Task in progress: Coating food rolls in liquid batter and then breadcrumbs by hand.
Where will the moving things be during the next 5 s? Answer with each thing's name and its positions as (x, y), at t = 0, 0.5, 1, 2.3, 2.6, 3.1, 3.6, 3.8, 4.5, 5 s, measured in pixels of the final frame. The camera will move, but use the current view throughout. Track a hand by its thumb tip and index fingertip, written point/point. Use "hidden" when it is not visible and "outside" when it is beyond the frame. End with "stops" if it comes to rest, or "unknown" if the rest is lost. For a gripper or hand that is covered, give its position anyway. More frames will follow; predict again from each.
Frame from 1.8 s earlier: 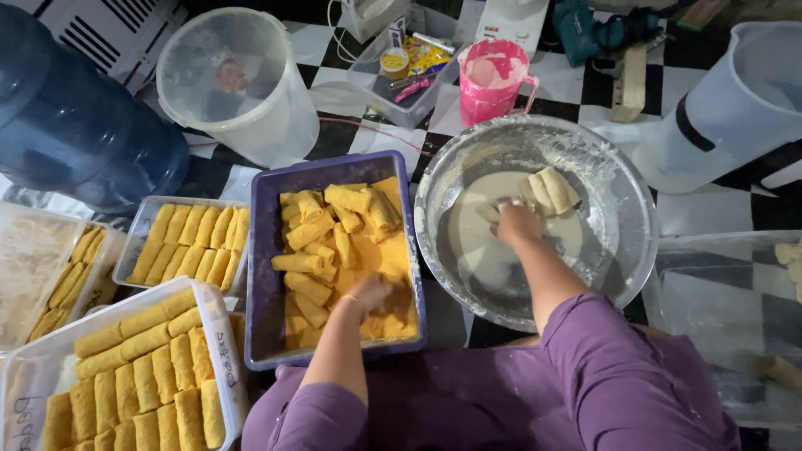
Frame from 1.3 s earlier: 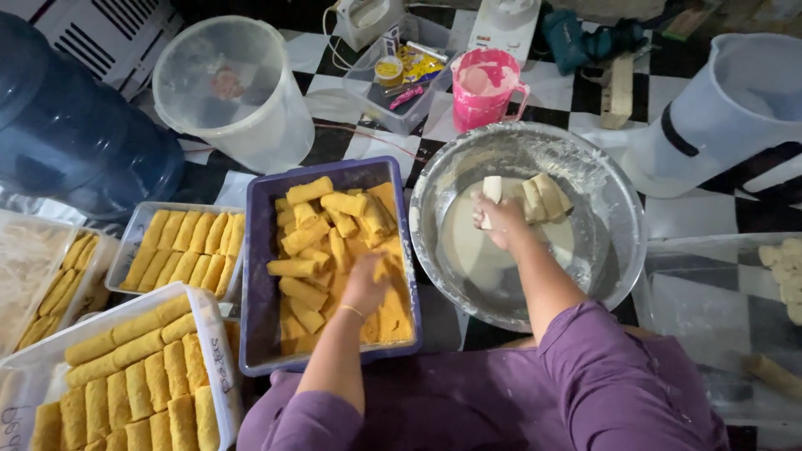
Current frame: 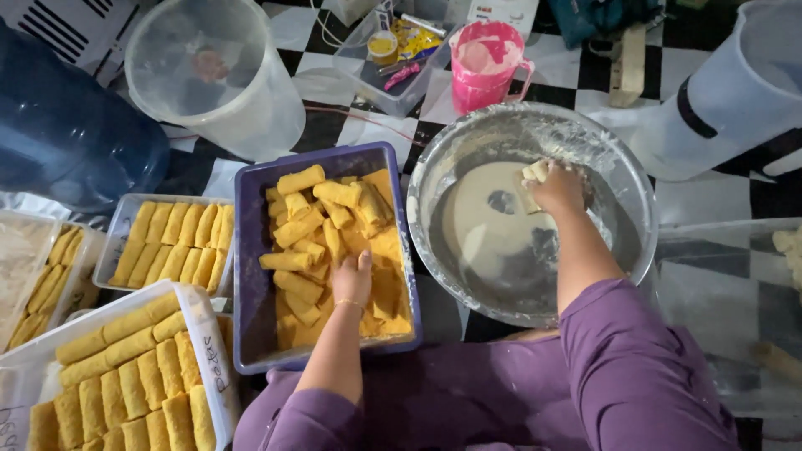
food roll: (383, 293) (382, 304) (379, 301) (273, 315) stops
food roll: (531, 194) (490, 226) (478, 230) (475, 211) (482, 202) (452, 186) (381, 272) (380, 271) (373, 293) (364, 273)
food roll: (539, 175) (500, 213) (491, 224) hidden hidden hidden hidden (491, 215) (489, 206) (486, 202)
food roll: (555, 178) (511, 216) hidden hidden hidden hidden hidden hidden hidden hidden
left hand: (371, 253)/(363, 262) (382, 301)/(382, 290) (392, 297)/(382, 293) (379, 289)/(373, 278) (393, 287)/(385, 260) (381, 316)/(375, 315) (383, 272)/(380, 273) (381, 281)/(373, 280) (365, 249)/(369, 260) (377, 290)/(371, 266)
right hand: (531, 181)/(547, 164) (496, 211)/(498, 192) (486, 223)/(499, 201) (464, 210)/(469, 208) (474, 193)/(471, 192) (451, 206)/(451, 172) (442, 208)/(438, 203) (486, 219)/(488, 209) (483, 223)/(489, 204) (475, 191)/(476, 197)

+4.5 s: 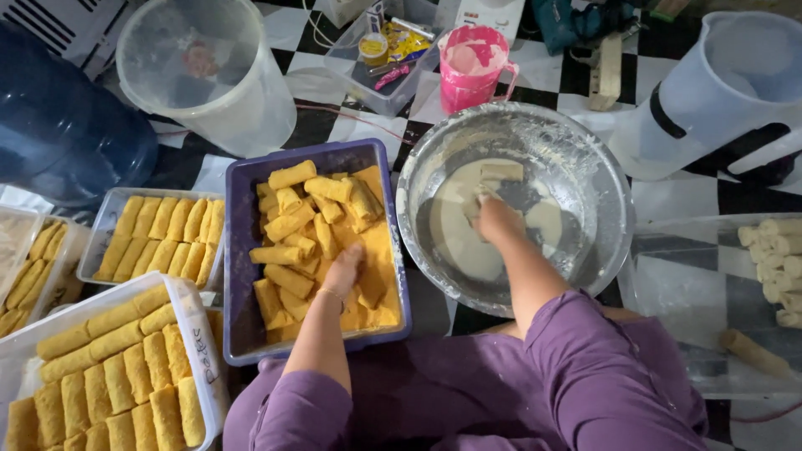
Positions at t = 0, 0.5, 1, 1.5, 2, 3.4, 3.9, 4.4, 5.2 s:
food roll: (370, 283) (361, 264) (296, 177) stops
food roll: (482, 200) (479, 196) (484, 187) (479, 174) (374, 281) (330, 235) (262, 233) stops
food roll: hidden hidden hidden (517, 225) (517, 225) (478, 218) (455, 190) (384, 283) (373, 274)
food roll: (527, 225) (527, 225) (527, 225) (527, 225) (527, 225) (527, 225) (527, 225) (527, 225) (491, 202)
left hand: (362, 240)/(365, 252) (373, 280)/(367, 258) (336, 233)/(330, 224) (384, 310)/(370, 305) (356, 256)/(370, 270) (321, 254)/(340, 249) (386, 281)/(374, 256) (368, 257)/(370, 273) (385, 265)/(378, 263)
right hand: (476, 217)/(482, 199) (469, 186)/(470, 193) (461, 185)/(466, 194) (448, 193)/(471, 171) (444, 211)/(438, 205) (469, 202)/(465, 217) (447, 208)/(450, 186) (433, 208)/(425, 201) (485, 215)/(494, 200)

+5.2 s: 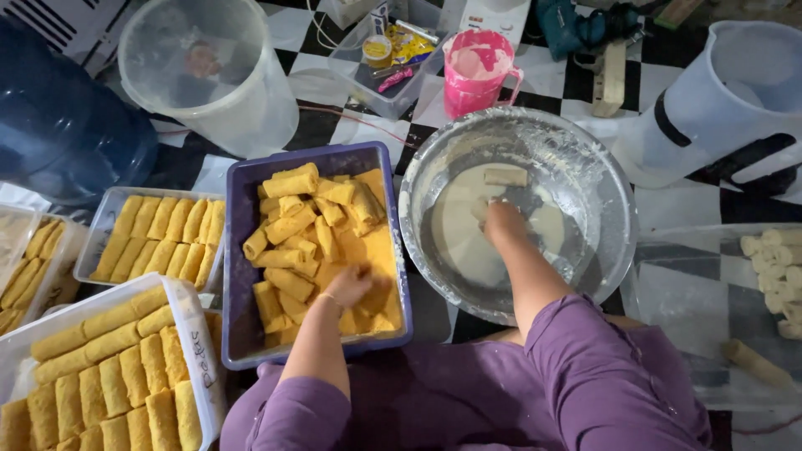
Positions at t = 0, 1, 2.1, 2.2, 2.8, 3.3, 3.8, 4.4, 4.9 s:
food roll: (373, 283) (381, 204) stops
food roll: (493, 210) (431, 200) (375, 289) (374, 288) (376, 303) (314, 304) (306, 319) stops
food roll: (505, 177) (505, 177) (516, 185) (511, 192) (506, 214) (505, 192) (395, 253) (378, 271) (377, 293)
left hand: (386, 273)/(378, 270) (357, 262)/(345, 234) (370, 256)/(370, 268) (368, 263)/(372, 268) (394, 302)/(387, 298) (352, 292)/(336, 281) (386, 288)/(381, 285) (380, 265)/(369, 257) (385, 273)/(383, 267)
right hand: (486, 222)/(495, 207) (435, 218)/(433, 185) (503, 208)/(511, 186) (502, 213)/(511, 194) (499, 226)/(502, 219) (506, 167)/(494, 178) (403, 256)/(391, 235) (496, 218)/(495, 210) (485, 240)/(482, 232)

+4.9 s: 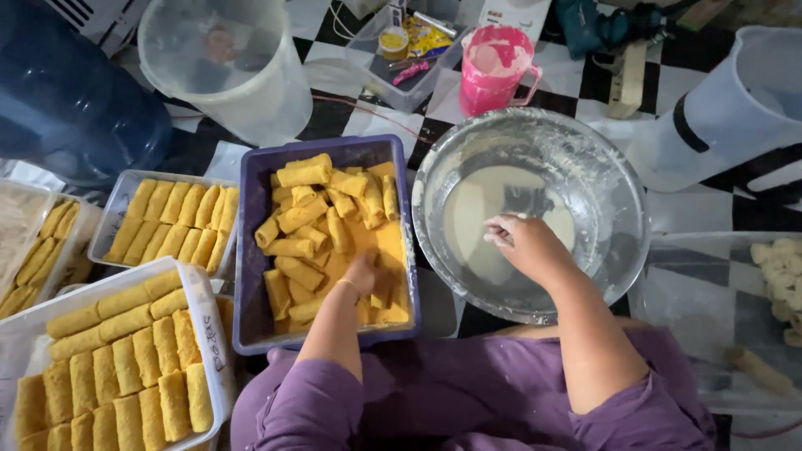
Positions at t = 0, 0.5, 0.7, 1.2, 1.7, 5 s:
food roll: (380, 287) (379, 300) (379, 300) (379, 300) hidden (174, 385)
left hand: (388, 267)/(386, 261) (404, 255)/(391, 254) (384, 240)/(384, 240) (362, 235)/(363, 236) (389, 282)/(375, 279) (196, 391)/(186, 371)
right hand: (494, 239)/(490, 230) (490, 243)/(488, 235) (492, 244)/(489, 234) (488, 243)/(485, 229) (491, 235)/(489, 218) (519, 228)/(516, 209)

